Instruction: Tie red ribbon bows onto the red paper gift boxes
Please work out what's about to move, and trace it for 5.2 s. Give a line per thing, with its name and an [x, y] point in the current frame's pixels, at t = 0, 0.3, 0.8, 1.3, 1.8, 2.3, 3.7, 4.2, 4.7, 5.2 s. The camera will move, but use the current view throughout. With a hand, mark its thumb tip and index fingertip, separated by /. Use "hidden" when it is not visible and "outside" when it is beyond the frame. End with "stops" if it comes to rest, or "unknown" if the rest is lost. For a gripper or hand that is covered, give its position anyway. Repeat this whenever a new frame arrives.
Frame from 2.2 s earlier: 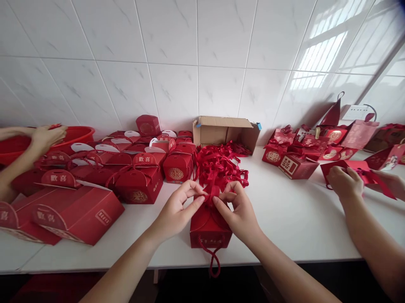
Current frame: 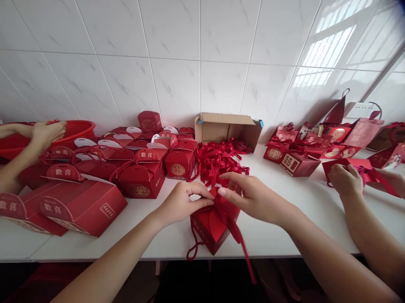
red satin ribbon: [218, 200] [217, 200] [215, 199] [217, 205] [224, 218] [219, 209] [219, 209] [219, 208] [220, 211] [289, 158]
left hand: [214, 202]/[217, 202] [211, 200]/[217, 201] [205, 193]/[210, 196] [210, 206]/[207, 203] [214, 207]/[201, 206] [214, 205]/[209, 208] [220, 211]/[201, 214] [219, 206]/[212, 212] [219, 208]/[204, 211] [208, 195]/[209, 187]
right hand: [220, 195]/[216, 188] [223, 194]/[215, 193] [231, 203]/[212, 207] [231, 204]/[213, 214] [228, 218]/[207, 227] [225, 204]/[218, 201] [232, 198]/[248, 203] [233, 201]/[237, 200] [236, 209]/[248, 210] [236, 267]/[229, 193]

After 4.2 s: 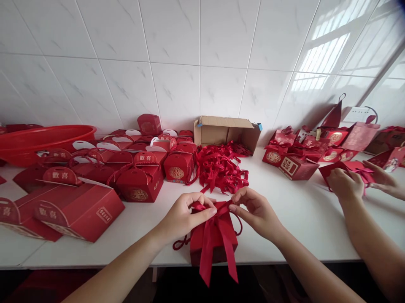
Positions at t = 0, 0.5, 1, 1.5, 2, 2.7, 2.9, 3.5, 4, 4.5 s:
red gift box with cord handles: [213, 237] [210, 231] [214, 236] [282, 175] [286, 170] stops
red satin ribbon: [217, 213] [219, 215] [286, 162] stops
red gift box with rounded flaps: [23, 219] [23, 219] [23, 219] [23, 219] [123, 215] [190, 213] [191, 207] [190, 206] [192, 203] [197, 210]
red satin ribbon: hidden hidden hidden hidden hidden [256, 168] [253, 207] [270, 203] stops
red satin ribbon: hidden hidden hidden hidden hidden hidden hidden hidden [242, 164] [228, 199]
left hand: [217, 210]/[210, 217] [218, 213]/[202, 216] [206, 200]/[208, 191] [151, 199]/[142, 179] unknown
right hand: [231, 206]/[236, 204] [235, 214]/[247, 215] [234, 275]/[227, 197] [283, 187]/[323, 172] [249, 199]/[241, 188] [265, 155]/[266, 151] [253, 184]/[242, 175] [247, 183]/[246, 187] [245, 162]/[243, 164] [225, 207]/[230, 214]

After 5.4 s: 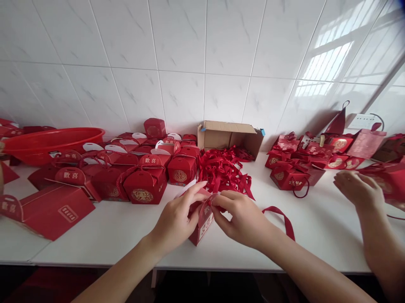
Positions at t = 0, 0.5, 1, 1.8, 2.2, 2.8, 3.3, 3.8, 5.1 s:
red gift box with rounded flaps: [200, 219] [198, 214] [202, 219] [206, 223] [206, 223] [206, 225] [207, 224] stops
red satin ribbon: [213, 198] [216, 190] [219, 197] [225, 207] [227, 208] [226, 207] [224, 206] [210, 204] [211, 198]
left hand: [200, 205]/[207, 183] [193, 192]/[190, 173] [189, 196]/[189, 204] [193, 202]/[188, 216] [194, 203]/[195, 201] [191, 202]/[195, 197] [187, 194]/[192, 205] [155, 219]/[151, 225] [182, 200]/[177, 204]
right hand: [215, 210]/[215, 216] [217, 181]/[216, 189] unknown

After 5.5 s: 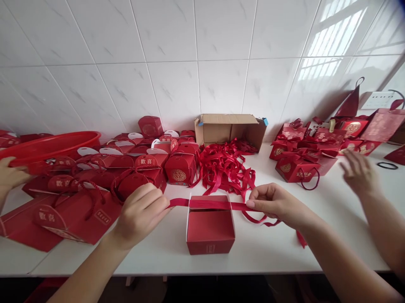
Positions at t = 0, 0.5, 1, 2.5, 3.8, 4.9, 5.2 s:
red gift box with rounded flaps: [210, 227] [210, 228] [209, 228] [210, 229] [209, 251] stops
red satin ribbon: [210, 204] [209, 205] [207, 205] [206, 202] [205, 229] [203, 218] [207, 201]
left hand: [171, 201]/[163, 215] [183, 213]/[174, 231] [182, 224]/[180, 230] [146, 217]/[145, 210] [186, 127]/[194, 137] [188, 165]/[204, 159] [182, 184]/[177, 165]
right hand: [245, 203]/[254, 211] [236, 211]/[250, 217] [242, 215]/[248, 217] [263, 194]/[265, 195] [245, 134]/[241, 134] [226, 170]/[208, 172] [254, 177]/[243, 181]

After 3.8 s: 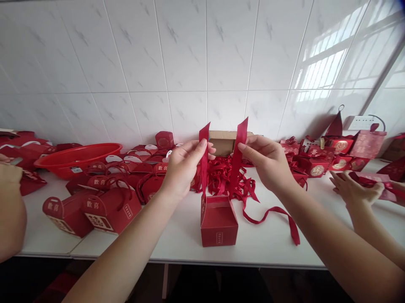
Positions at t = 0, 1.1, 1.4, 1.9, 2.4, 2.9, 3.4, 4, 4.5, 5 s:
red gift box with rounded flaps: [219, 222] [219, 222] [219, 222] [219, 219] [218, 214] [219, 214] [219, 215] [218, 216] [221, 211] [220, 216]
red satin ribbon: [218, 200] [215, 199] [217, 190] [219, 208] [216, 202] [218, 205] [218, 206] [217, 206] [231, 194] [222, 194]
left hand: [209, 140]/[212, 146] [207, 163]/[217, 160] [202, 176]/[198, 164] [161, 216]/[167, 214] [209, 204]/[210, 201] [213, 207]/[203, 199] [215, 208]/[207, 210] [211, 209]/[201, 211] [225, 197]/[221, 193] [216, 194]/[215, 187]
right hand: [241, 145]/[239, 145] [230, 169]/[218, 171] [250, 175]/[242, 179] [275, 210]/[279, 218] [222, 220]/[216, 194] [231, 202]/[227, 187] [233, 205]/[243, 216] [239, 202]/[249, 219] [242, 193]/[242, 205] [222, 197]/[222, 206]

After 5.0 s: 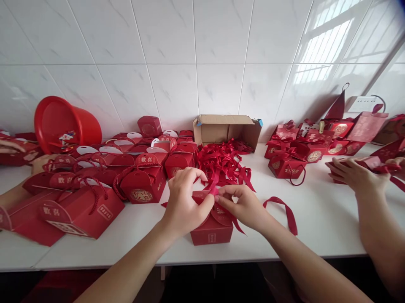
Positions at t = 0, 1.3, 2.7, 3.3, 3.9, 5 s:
red gift box with rounded flaps: [212, 222] [209, 224] [208, 228] [202, 230] [205, 228] [206, 225]
red satin ribbon: [214, 192] [209, 191] [206, 197] [208, 202] [209, 202] [204, 208]
left hand: [207, 193]/[205, 185] [214, 173]/[217, 171] [207, 196]/[207, 197] [204, 201]/[205, 202] [205, 200]/[207, 206] [202, 201]/[199, 205]
right hand: [214, 197]/[214, 206] [207, 197]/[213, 211] [207, 201]/[208, 214] [215, 206]/[207, 203] [209, 200]/[204, 191] [214, 212]/[198, 215]

